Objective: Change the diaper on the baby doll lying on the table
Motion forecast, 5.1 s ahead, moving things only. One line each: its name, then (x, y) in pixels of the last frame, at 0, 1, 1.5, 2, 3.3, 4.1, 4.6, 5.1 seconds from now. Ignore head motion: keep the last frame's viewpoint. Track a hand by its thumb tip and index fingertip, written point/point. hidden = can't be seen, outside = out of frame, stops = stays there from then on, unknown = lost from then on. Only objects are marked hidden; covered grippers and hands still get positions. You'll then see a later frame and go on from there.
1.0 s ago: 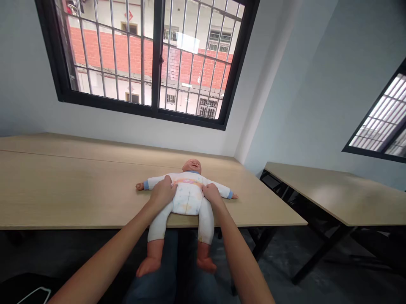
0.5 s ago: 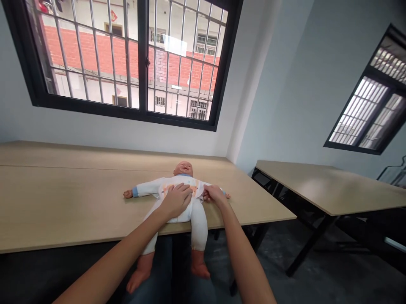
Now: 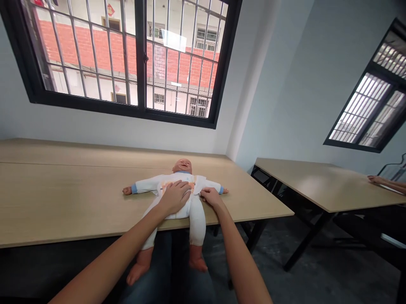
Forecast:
white diaper with orange waistband: (181, 201) (176, 197) stops
left hand: (189, 191)/(192, 191) (193, 187)/(193, 185) (185, 181)/(184, 182) (187, 182)/(185, 182) (196, 186)/(191, 189) (201, 189)/(198, 195) (200, 194)/(201, 193) (199, 191)/(197, 194)
right hand: (201, 193)/(202, 197) (205, 193)/(201, 191) (199, 196)/(196, 192) (197, 194)/(197, 193) (200, 190)/(200, 187) (203, 191)/(202, 189) (205, 192)/(206, 187) (206, 191)/(207, 187)

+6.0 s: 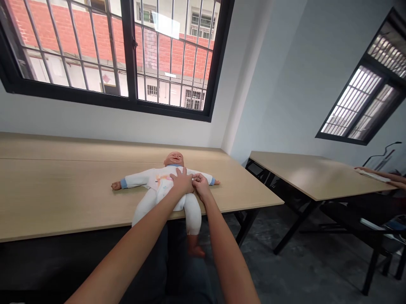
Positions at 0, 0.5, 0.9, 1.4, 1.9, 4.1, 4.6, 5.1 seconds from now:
left hand: (191, 189)/(192, 179) (190, 186)/(191, 178) (180, 183)/(181, 175) (168, 197)/(168, 186) (138, 192)/(142, 190) (168, 175)/(165, 177) unknown
right hand: (192, 182)/(195, 178) (190, 183)/(189, 179) (197, 178)/(199, 178) (179, 170)/(179, 170) (155, 183)/(154, 183) unknown

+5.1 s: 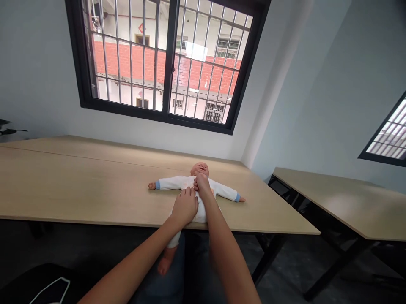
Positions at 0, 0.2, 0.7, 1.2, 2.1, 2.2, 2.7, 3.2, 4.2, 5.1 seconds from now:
left hand: (196, 197)/(196, 190) (195, 197)/(197, 190) (196, 197)/(195, 190) (195, 197)/(188, 194) (195, 197)/(188, 194) (195, 197)/(187, 194) (195, 197)/(192, 185) (196, 197)/(192, 186) (197, 198)/(197, 192) (188, 198)/(190, 191)
right hand: (195, 172)/(195, 176) (198, 176)/(199, 178) (200, 182)/(199, 185) (195, 188)/(197, 188) (193, 183)/(196, 184) (194, 183)/(195, 183) (192, 183)/(194, 185) (196, 186)/(197, 185) (215, 199)/(216, 203) (210, 195)/(210, 193)

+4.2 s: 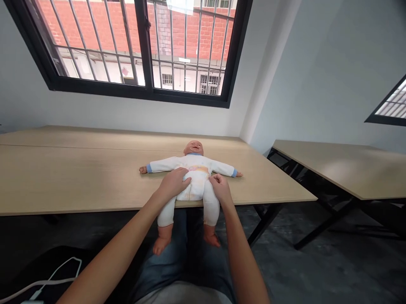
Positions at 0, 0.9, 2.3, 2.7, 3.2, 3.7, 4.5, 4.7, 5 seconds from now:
left hand: (191, 178)/(190, 172) (180, 178)/(182, 172) (183, 181)/(183, 170) (183, 192)/(182, 174) (181, 172)/(179, 175) (190, 166)/(186, 172) (160, 174)/(161, 179) (162, 172)/(163, 168) (188, 177)/(185, 166)
right hand: (210, 177)/(211, 181) (203, 173)/(204, 172) (204, 176)/(204, 174) (210, 181)/(212, 182) (213, 173)/(213, 178) (207, 169)/(211, 175) (217, 173)/(217, 177) (218, 173)/(219, 175) (220, 174)/(221, 173)

